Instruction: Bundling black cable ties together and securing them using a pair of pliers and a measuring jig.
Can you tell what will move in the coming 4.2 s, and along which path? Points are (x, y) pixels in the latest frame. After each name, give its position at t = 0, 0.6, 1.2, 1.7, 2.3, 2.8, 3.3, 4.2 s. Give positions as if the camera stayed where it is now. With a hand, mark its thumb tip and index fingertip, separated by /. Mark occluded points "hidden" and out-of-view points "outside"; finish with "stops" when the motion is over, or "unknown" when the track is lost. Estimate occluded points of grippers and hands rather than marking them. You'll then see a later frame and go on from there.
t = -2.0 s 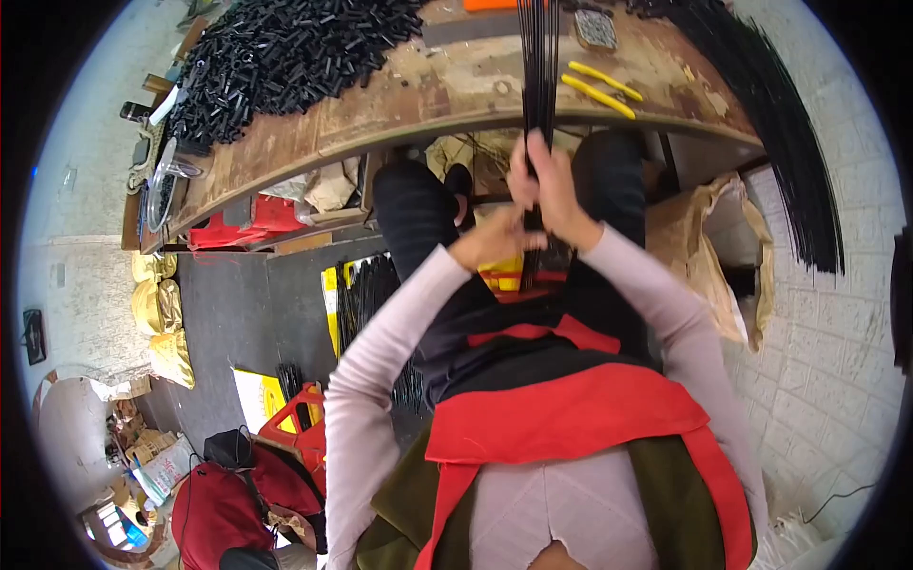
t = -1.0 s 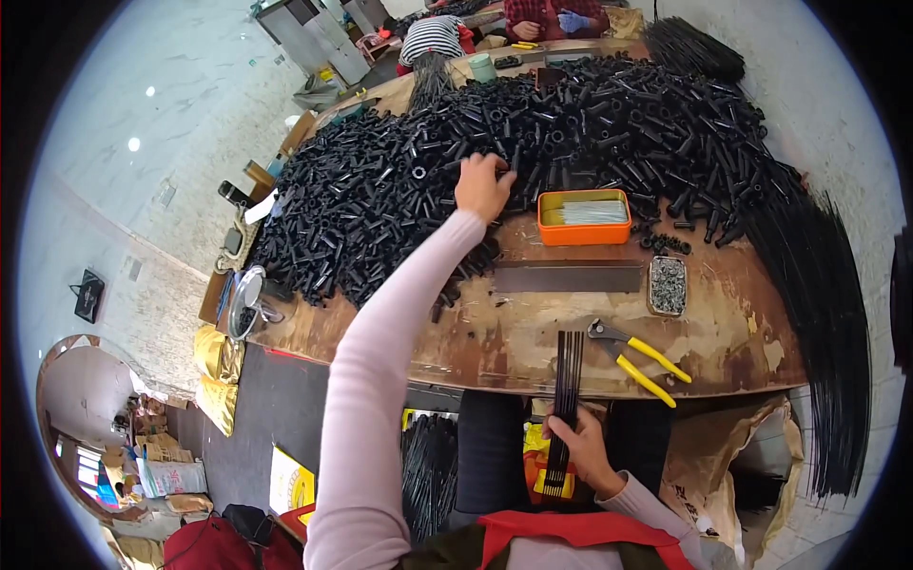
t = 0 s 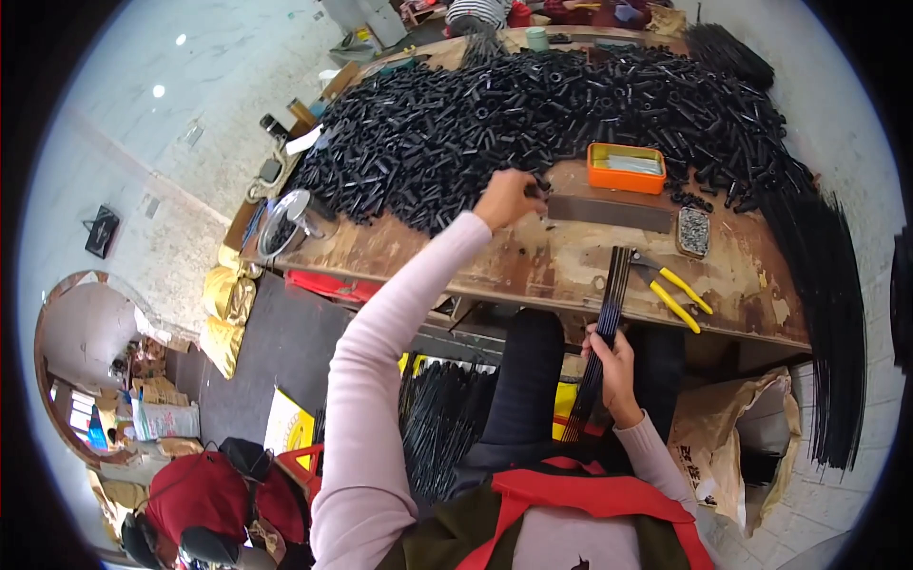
bundle of thin black rods: (605, 335) (587, 492) (559, 489) (560, 499) stops
black plastic sleeve tube: (535, 191) (602, 424) (495, 371) (492, 380) (496, 386) (496, 383) (500, 389) (499, 396)
small black plastic cap: hidden hidden (518, 344) (526, 366) (534, 365) (535, 368) (543, 373) (544, 376)
left hand: (542, 208)/(537, 198) (622, 472)/(657, 447) (520, 349)/(532, 340) (521, 372)/(531, 371) (528, 377)/(531, 350) (530, 376)/(536, 370) (534, 380)/(547, 371) (540, 397)/(546, 374)
right hand: (593, 336)/(590, 330) (572, 397)/(560, 396) (545, 428)/(544, 420) (549, 434)/(548, 423) stops

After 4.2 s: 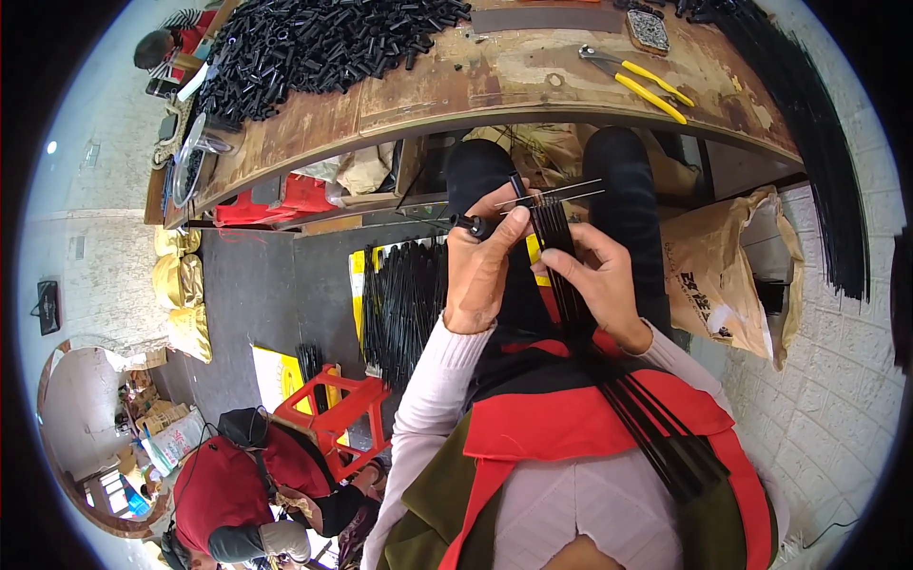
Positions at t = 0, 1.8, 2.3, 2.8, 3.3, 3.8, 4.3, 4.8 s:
black plastic sleeve tube: (471, 225) (483, 225) (485, 223) (486, 233) (492, 225) (525, 163) (515, 157) (512, 153)
left hand: (523, 211)/(521, 187) (509, 212)/(536, 201) (506, 212)/(534, 201) (515, 218)/(544, 205) (521, 203)/(544, 181) (530, 164)/(557, 147) (525, 162)/(523, 140) (524, 164)/(513, 150)
right hand: (548, 252)/(543, 241) (553, 238)/(535, 232) (550, 243)/(541, 239) (550, 243)/(541, 246) (552, 240)/(531, 219) (552, 236)/(533, 226) (549, 237)/(531, 220) (550, 235)/(532, 216)

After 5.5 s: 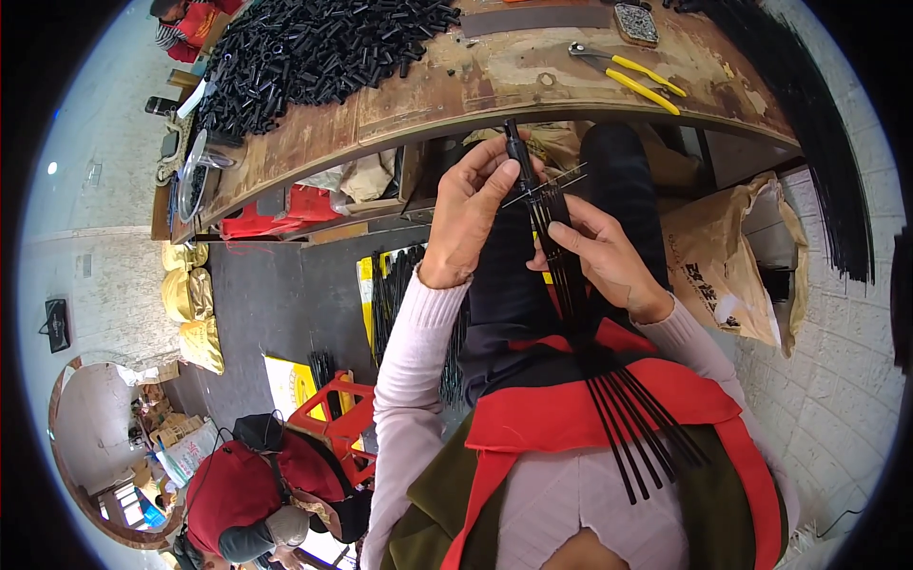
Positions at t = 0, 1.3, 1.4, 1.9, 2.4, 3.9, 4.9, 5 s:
bundle of thin black rods: (579, 335) (580, 331) (582, 331) (576, 309) (516, 264) (513, 249) (496, 200) (490, 193)
black plastic sleeve tube: (519, 154) (509, 164) (508, 166) (507, 162) (462, 168) (462, 157) (496, 123) (489, 120)
left hand: (520, 163)/(523, 138) (520, 209)/(473, 147) (519, 209)/(478, 145) (518, 219)/(510, 183) (476, 220)/(468, 176) (483, 206)/(485, 157) (531, 178)/(517, 159) (539, 175)/(524, 157)
right hand: (553, 227)/(533, 210) (549, 231)/(530, 217) (550, 232)/(530, 217) (546, 228)/(524, 218) (514, 240)/(514, 221) (517, 220)/(515, 215) (528, 193)/(537, 179) (524, 196)/(540, 182)

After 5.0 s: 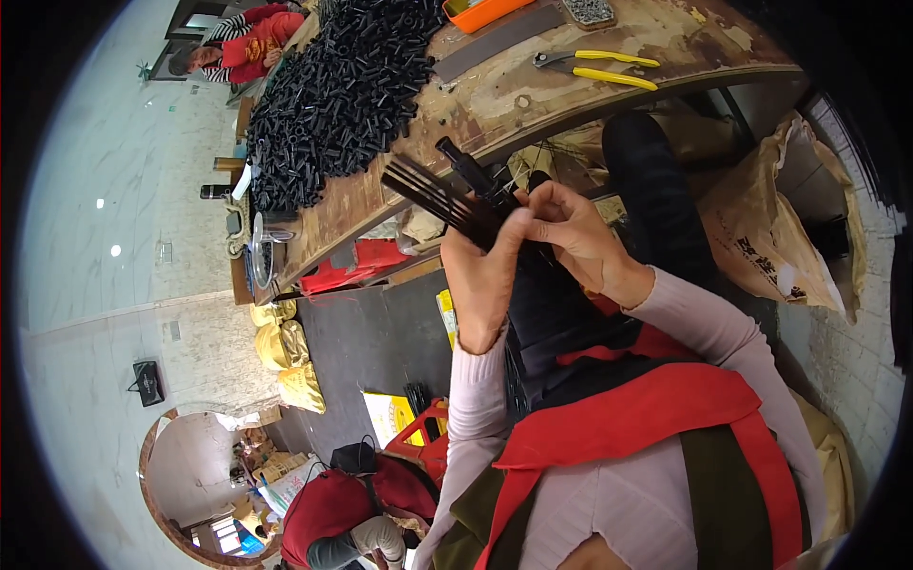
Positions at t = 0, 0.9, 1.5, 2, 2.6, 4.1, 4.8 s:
bundle of thin black rods: (488, 232) (488, 227) (488, 226) (486, 226) (491, 230) (491, 241) (513, 182)
black plastic sleeve tube: (468, 168) (469, 171) (471, 170) (474, 168) (471, 177) (481, 199) (511, 149)
left hand: (522, 206)/(510, 191) (519, 207)/(509, 192) (522, 204)/(513, 190) (524, 203)/(517, 190) (527, 207)/(521, 195) (530, 224)/(544, 215) (546, 173)/(555, 181)
right hand: (521, 226)/(535, 208) (523, 228)/(524, 205) (532, 214)/(530, 210) (530, 221)/(523, 215) (532, 225)/(532, 215) (539, 227)/(507, 220) (605, 82)/(604, 52)

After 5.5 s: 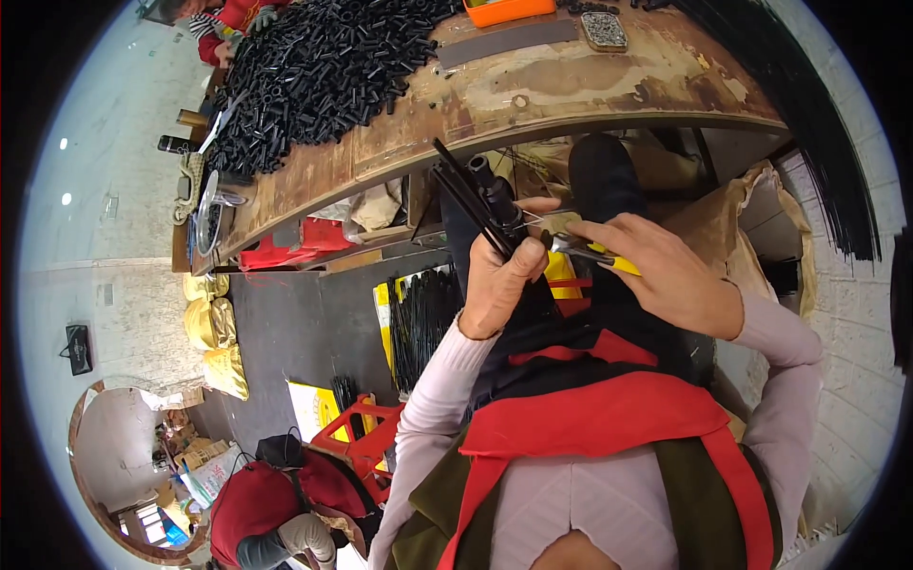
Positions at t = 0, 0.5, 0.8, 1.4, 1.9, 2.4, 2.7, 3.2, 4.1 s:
bundle of thin black rods: (495, 232) (506, 245) (509, 261) (522, 230) (511, 236) (512, 232) (512, 239) (517, 230) (508, 219)
yellow-handled pliers: (599, 255) (605, 253) (613, 299) (628, 222) (615, 253) (620, 253) (624, 260) (621, 233) (608, 198)
black plastic sleeve tube: (492, 188) (503, 199) (522, 229) (527, 179) (516, 191) (520, 185) (525, 191) (525, 181) (512, 174)
left hand: (541, 239)/(550, 208) (548, 258)/(560, 214) (567, 281)/(580, 240) (567, 242)/(582, 212) (556, 246)/(573, 217) (551, 243)/(555, 228) (554, 250)/(554, 238) (559, 235)/(557, 235) (544, 222)/(542, 222)
right hand: (619, 267)/(581, 227) (629, 243)/(586, 205) (624, 340)/(611, 301) (658, 244)/(644, 192) (626, 258)/(634, 257) (613, 276)/(619, 290) (615, 274)/(636, 299) (620, 257)/(648, 266) (643, 207)/(587, 158)

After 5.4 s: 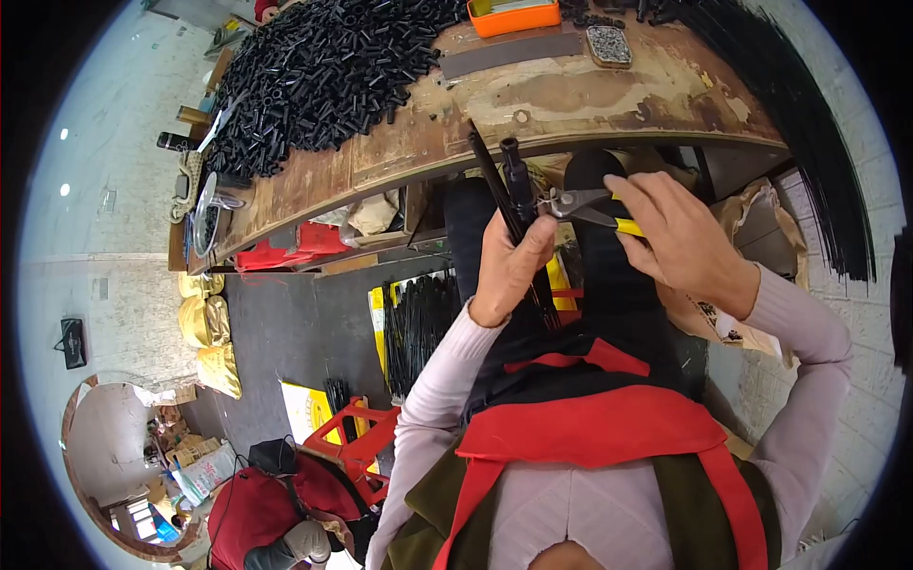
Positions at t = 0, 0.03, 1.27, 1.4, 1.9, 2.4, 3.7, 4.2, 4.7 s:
bundle of thin black rods: (514, 225) (514, 224) (509, 223) (510, 218) (503, 231) (499, 246) (519, 237) (518, 188) (505, 215)
yellow-handled pliers: (611, 209) (611, 213) (615, 236) (613, 220) (606, 264) (596, 279) (623, 272) (613, 56) (640, 21)
black plastic sleeve tube: (516, 171) (516, 170) (516, 186) (514, 176) (516, 195) (509, 224) (535, 224) (521, 159) (510, 189)
left hand: (552, 229)/(545, 221) (551, 224)/(545, 212) (562, 235)/(573, 206) (557, 217)/(564, 190) (554, 249)/(566, 216) (546, 276)/(555, 247) (572, 266)/(586, 221) (550, 177)/(554, 170) (507, 208)/(536, 177)
right hand: (627, 242)/(621, 194) (629, 241)/(619, 196) (635, 262)/(623, 217) (633, 247)/(630, 204) (610, 301)/(623, 308) (597, 290)/(591, 299) (619, 278)/(635, 309) (633, 61)/(626, 57) (619, 31)/(623, 38)

